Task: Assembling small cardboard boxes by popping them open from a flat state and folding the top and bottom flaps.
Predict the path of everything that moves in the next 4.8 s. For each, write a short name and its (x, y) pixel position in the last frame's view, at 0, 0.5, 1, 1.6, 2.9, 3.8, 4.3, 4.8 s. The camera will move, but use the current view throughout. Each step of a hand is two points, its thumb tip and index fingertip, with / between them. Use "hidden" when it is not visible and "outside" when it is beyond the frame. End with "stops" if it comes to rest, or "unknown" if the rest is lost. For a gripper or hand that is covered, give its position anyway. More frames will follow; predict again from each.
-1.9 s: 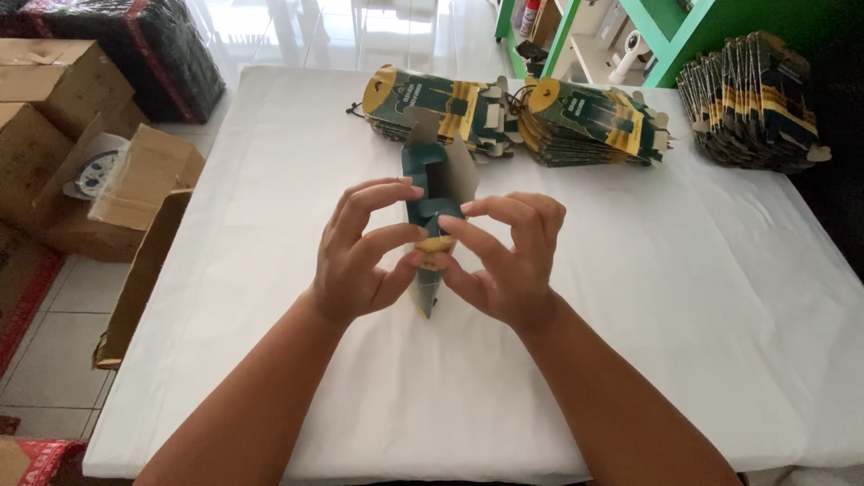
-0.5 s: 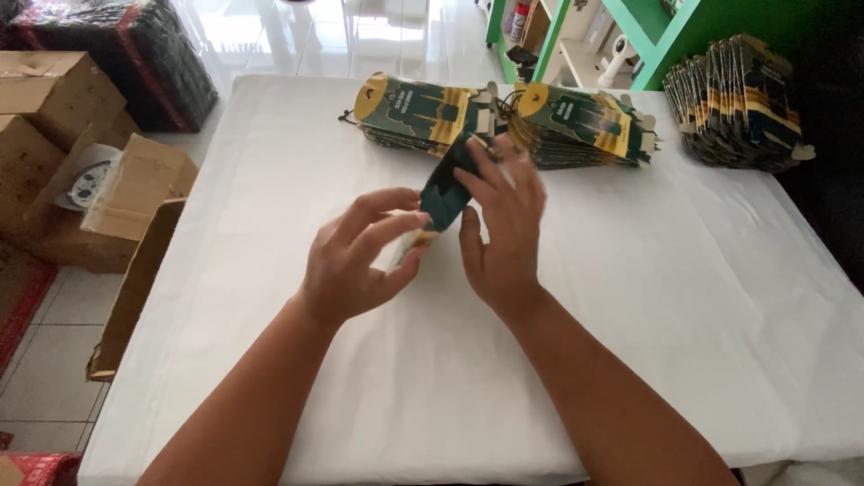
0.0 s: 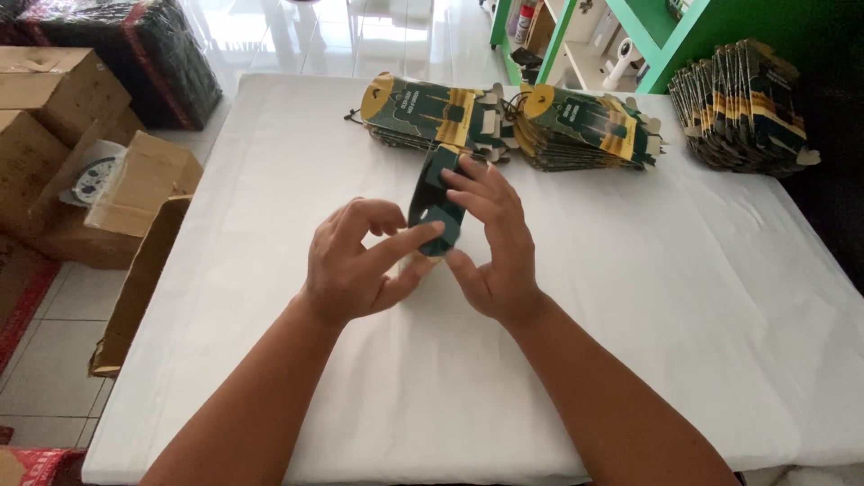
left hand: (423, 256)/(438, 231) (434, 253)/(424, 243) (429, 254)/(414, 249) (418, 232)/(386, 215) (422, 236)/(405, 207) (435, 245)/(431, 212) (433, 238)/(429, 220) (424, 232)/(435, 198)
right hand: (448, 256)/(447, 194) (444, 249)/(433, 219) (438, 253)/(420, 246) (438, 284)/(407, 243) (473, 199)/(450, 205) (437, 219)/(448, 213) (489, 215)/(447, 200) (483, 221)/(440, 192)

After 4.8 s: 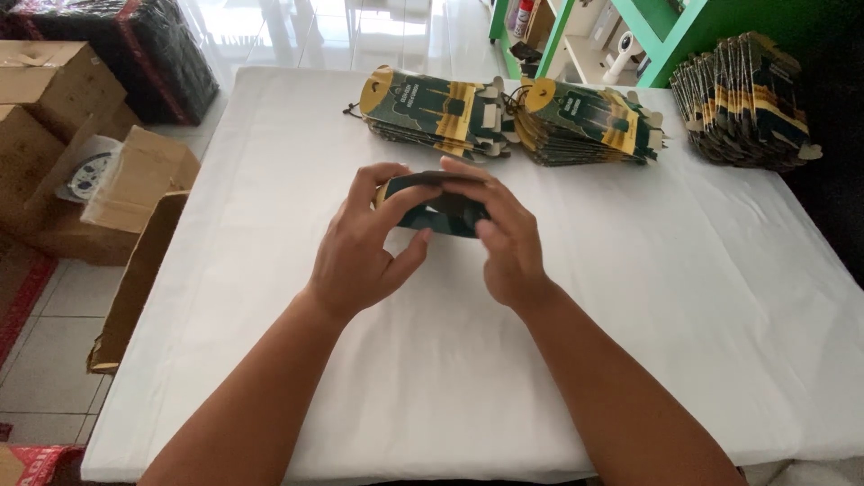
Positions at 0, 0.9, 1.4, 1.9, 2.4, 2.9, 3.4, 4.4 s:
green and yellow cardboard box: (435, 205) (421, 206) (415, 214) (417, 216) (422, 219) (420, 219) stops
left hand: (425, 228)/(436, 193) (407, 212)/(425, 184) (420, 231)/(431, 210) (435, 240)/(433, 222) (434, 245)/(427, 226) (434, 244)/(429, 225) (433, 246)/(430, 227) (428, 245)/(429, 217)
right hand: (485, 217)/(441, 187) (455, 219)/(463, 194) (444, 223)/(432, 201) (441, 223)/(431, 206) (434, 232)/(429, 208) (438, 226)/(428, 207) (435, 227)/(428, 212) (445, 230)/(430, 216)

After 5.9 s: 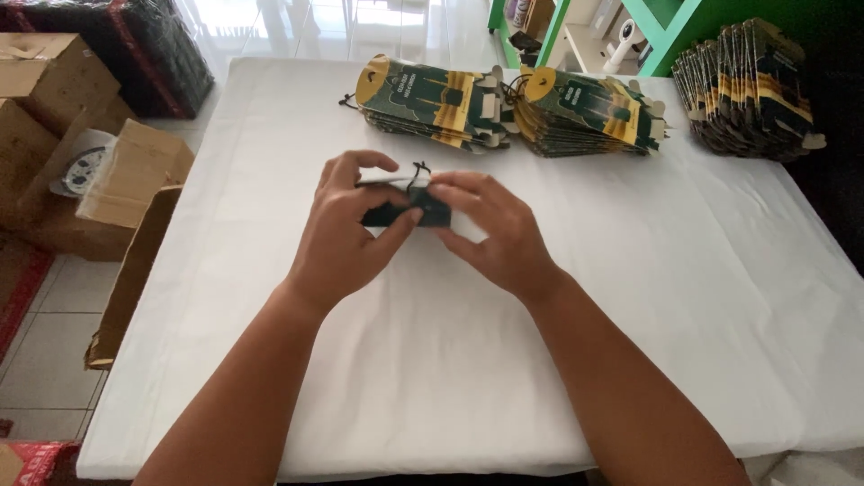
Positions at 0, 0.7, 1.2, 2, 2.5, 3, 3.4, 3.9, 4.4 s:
green and yellow cardboard box: (408, 201) (419, 176) (431, 198) (436, 198) (440, 198) (435, 186) (432, 199) (429, 203) (424, 170)
left hand: (412, 216)/(409, 210) (401, 192)/(339, 132) (445, 267)/(427, 191) (437, 253)/(416, 219) (441, 255)/(427, 216) (443, 240)/(413, 163) (434, 236)/(401, 179) (419, 252)/(409, 191) (405, 192)/(370, 158)
right hand: (427, 228)/(426, 189) (446, 211)/(492, 158) (433, 275)/(450, 179) (451, 206)/(465, 177) (447, 211)/(463, 172) (431, 230)/(464, 164) (451, 225)/(476, 157) (443, 234)/(459, 187) (448, 210)/(536, 130)

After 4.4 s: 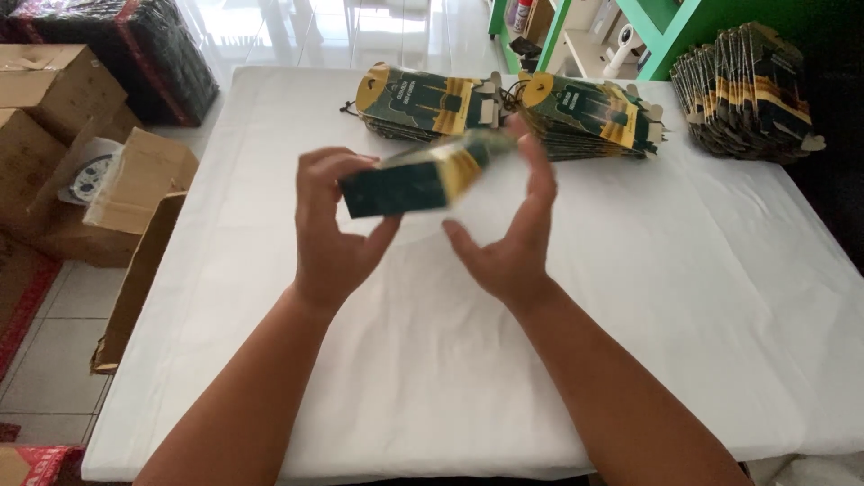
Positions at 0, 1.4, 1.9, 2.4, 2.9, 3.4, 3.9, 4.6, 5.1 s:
green and yellow cardboard box: (421, 175) (413, 202) (418, 208) (413, 216) (419, 215) (420, 215) (418, 218) (417, 230) (430, 226)
left hand: (404, 197)/(368, 164) (443, 239)/(374, 141) (445, 243)/(402, 198) (420, 227)/(401, 199) (404, 210)/(388, 195) (405, 211)/(393, 179) (396, 200)/(390, 197) (418, 226)/(413, 221) (420, 222)/(414, 220)
right hand: (445, 214)/(531, 135) (453, 202)/(457, 164) (432, 232)/(452, 183) (436, 223)/(449, 180) (444, 215)/(454, 184) (443, 213)/(457, 169) (455, 201)/(479, 201) (418, 230)/(417, 200) (451, 228)/(467, 195)

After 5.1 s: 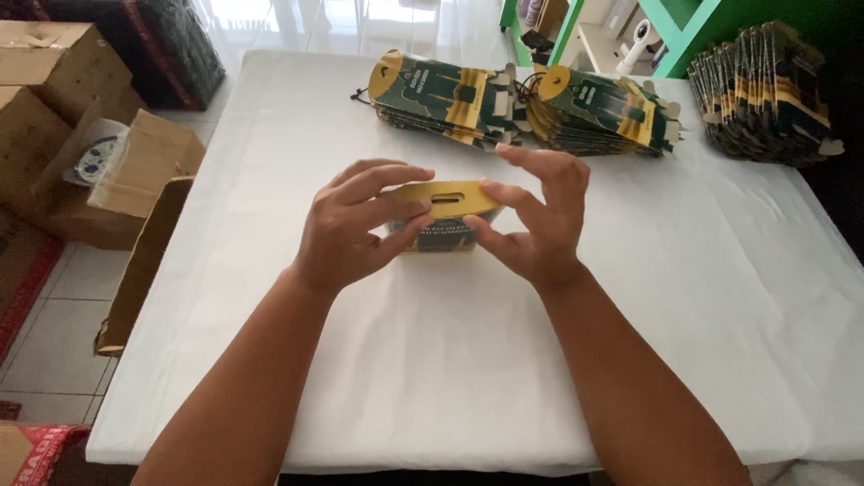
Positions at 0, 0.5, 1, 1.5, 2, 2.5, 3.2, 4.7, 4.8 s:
green and yellow cardboard box: (440, 217) (437, 206) (174, 183) (143, 321) hidden hidden hidden hidden hidden
green and yellow cardboard box: (605, 103) (605, 103) (605, 103) (605, 103) (605, 103) (597, 88) (461, 234) (448, 184) (450, 183)
left hand: (433, 213)/(426, 211) (402, 242)/(401, 200) (139, 223)/(151, 216) (98, 253)/(79, 258) (440, 184)/(429, 151) (433, 210)/(424, 185) (413, 203)/(423, 200) (460, 215)/(404, 132) (464, 221)/(409, 136)
right hand: (463, 220)/(479, 188) (460, 205)/(504, 153) (424, 255)/(431, 176) (440, 250)/(437, 198) (445, 226)/(442, 218) (640, 118)/(641, 122) (503, 172)/(487, 174) (472, 215)/(546, 141) (464, 216)/(482, 167)

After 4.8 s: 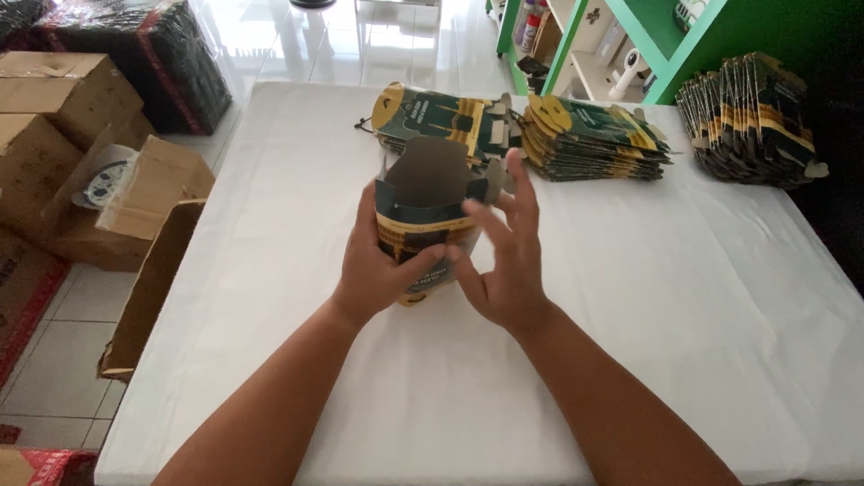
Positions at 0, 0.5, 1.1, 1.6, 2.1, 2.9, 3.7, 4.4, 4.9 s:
green and yellow cardboard box: (429, 220) (433, 235) (426, 237) (427, 232) (438, 219) (438, 225) (441, 222) (469, 200) (465, 206)
left hand: (452, 249)/(400, 170) (407, 248)/(410, 220) (382, 230)/(394, 222) (375, 215)/(391, 207) (433, 253)/(446, 228) (435, 260)/(441, 247) (427, 259)/(423, 213) (436, 240)/(431, 192) (437, 248)/(441, 226)
right hand: (450, 244)/(465, 200) (460, 250)/(466, 227) (486, 230)/(471, 222) (480, 237)/(466, 225) (434, 269)/(474, 222) (445, 258)/(463, 241) (437, 276)/(460, 243) (497, 210)/(505, 163) (472, 225)/(460, 206)

